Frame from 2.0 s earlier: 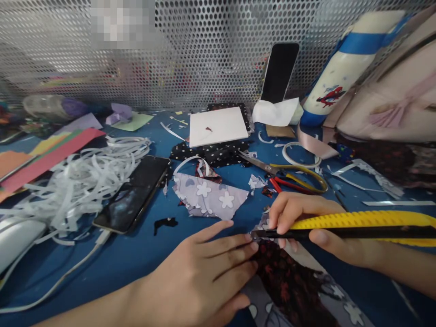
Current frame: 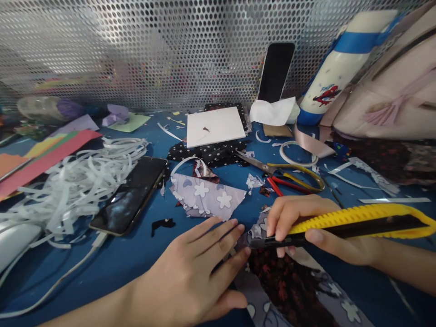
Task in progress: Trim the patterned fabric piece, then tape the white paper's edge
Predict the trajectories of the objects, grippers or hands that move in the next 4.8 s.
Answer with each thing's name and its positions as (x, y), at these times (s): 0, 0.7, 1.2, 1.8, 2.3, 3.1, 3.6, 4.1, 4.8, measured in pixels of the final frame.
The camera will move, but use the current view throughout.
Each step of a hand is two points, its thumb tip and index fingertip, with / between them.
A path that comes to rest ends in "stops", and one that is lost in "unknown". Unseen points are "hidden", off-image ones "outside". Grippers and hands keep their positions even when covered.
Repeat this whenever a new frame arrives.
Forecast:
yellow and black utility knife: (351, 224) (369, 216) (363, 217) (364, 228) (368, 235) (367, 239) (373, 257) (368, 256) (365, 278)
left hand: (248, 309)/(247, 252) (248, 313)/(250, 247) (256, 321)/(259, 251) (253, 316)/(258, 251) (253, 312)/(257, 250) (249, 302)/(257, 247) (251, 301)/(256, 244) (249, 299)/(257, 243) (245, 286)/(249, 236)
right hand: (312, 241)/(280, 246) (320, 211)/(308, 226) (316, 218)/(301, 227) (330, 229)/(303, 231) (324, 239)/(305, 238) (289, 251)/(284, 244) (282, 248)/(290, 256) (280, 247)/(287, 256) (289, 277)/(282, 271)

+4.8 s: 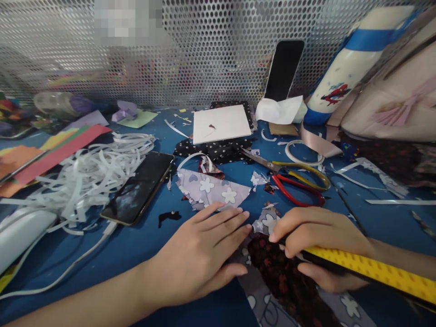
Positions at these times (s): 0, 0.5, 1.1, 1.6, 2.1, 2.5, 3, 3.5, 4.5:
yellow and black utility knife: (368, 271) (369, 269) (366, 264) (364, 262) (365, 262) (362, 259) (361, 255) (364, 251) (366, 265)
left hand: (248, 276)/(253, 230) (249, 274)/(252, 230) (247, 268)/(252, 234) (248, 269)/(252, 234) (247, 268)/(252, 234) (247, 269)/(252, 234) (245, 265)/(251, 234) stops
right hand: (292, 269)/(286, 263) (289, 263)/(284, 257) (286, 259)/(282, 254) (287, 259)/(282, 252) (285, 259)/(283, 253) (283, 260)/(281, 254) (284, 242)/(285, 252) (290, 239)/(287, 251) (291, 246)/(288, 255)

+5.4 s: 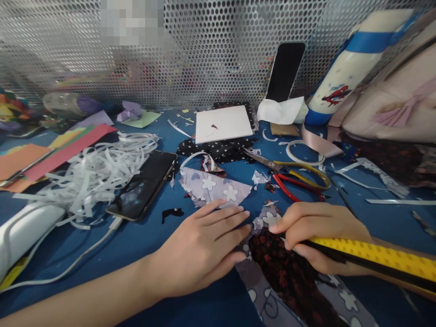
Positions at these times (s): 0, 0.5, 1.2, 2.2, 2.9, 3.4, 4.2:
yellow and black utility knife: (369, 257) (360, 246) (357, 242) (359, 242) (357, 241) (359, 241) (357, 235)
right hand: (288, 241)/(287, 251) (292, 245)/(286, 245) (293, 242)/(285, 245) (301, 240)/(290, 245) (296, 242)/(286, 241) (301, 238)/(289, 241) (292, 231)/(288, 238)

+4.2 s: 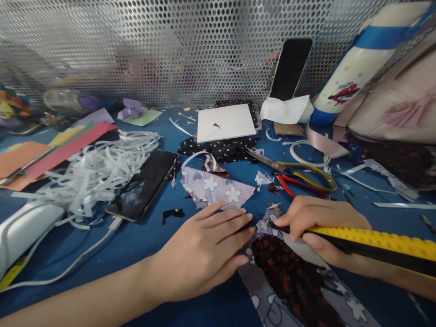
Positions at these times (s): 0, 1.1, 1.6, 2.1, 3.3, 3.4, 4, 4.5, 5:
yellow and black utility knife: (369, 243) (369, 244) (368, 243) (368, 245) (374, 244) (375, 247) (370, 237) (372, 190) (370, 194)
right hand: (299, 236)/(294, 243) (293, 235)/(291, 240) (294, 233)/(290, 240) (294, 238)/(290, 241) (296, 228)/(297, 243) (299, 231)/(298, 244) (296, 226)/(293, 237) (306, 183)/(305, 206) (308, 185)/(305, 207)

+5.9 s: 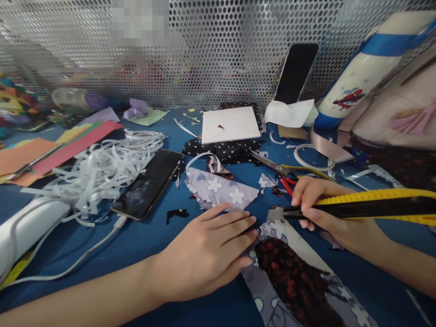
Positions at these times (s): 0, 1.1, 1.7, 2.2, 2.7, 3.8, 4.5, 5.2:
yellow and black utility knife: (368, 205) (382, 295) (371, 299) (380, 288) (381, 293) (393, 298) (402, 278) (394, 249)
left hand: (250, 259)/(259, 236) (252, 257)/(259, 236) (253, 258)/(258, 237) (252, 258)/(259, 237) (251, 258)/(259, 235) (214, 195)/(209, 159) (238, 251)/(252, 223) (239, 260)/(255, 229)
right hand: (300, 208)/(307, 213) (294, 260)/(300, 268) (287, 262)/(290, 260) (303, 253)/(303, 260) (312, 268)/(310, 272) (311, 273)/(309, 275) (315, 260)/(308, 257) (309, 238)/(304, 242)

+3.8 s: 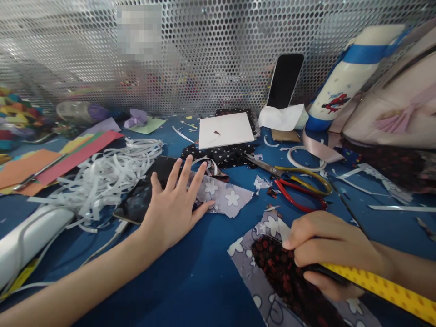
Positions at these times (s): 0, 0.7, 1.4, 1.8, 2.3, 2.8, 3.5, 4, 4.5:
yellow and black utility knife: (373, 286) (379, 266) (372, 240) (371, 239) (366, 234) (359, 238) (360, 233) (357, 232) (362, 234)
left hand: (212, 198)/(206, 163) (234, 250)/(247, 223) (235, 259)/(250, 229) stops
right hand: (301, 268)/(300, 269) (303, 254)/(298, 253) (297, 234)/(295, 239) (297, 233)/(296, 238) (295, 228)/(294, 235) (301, 241)/(295, 243) (296, 241)/(294, 239) (298, 239)/(295, 239) (290, 232)/(296, 240)

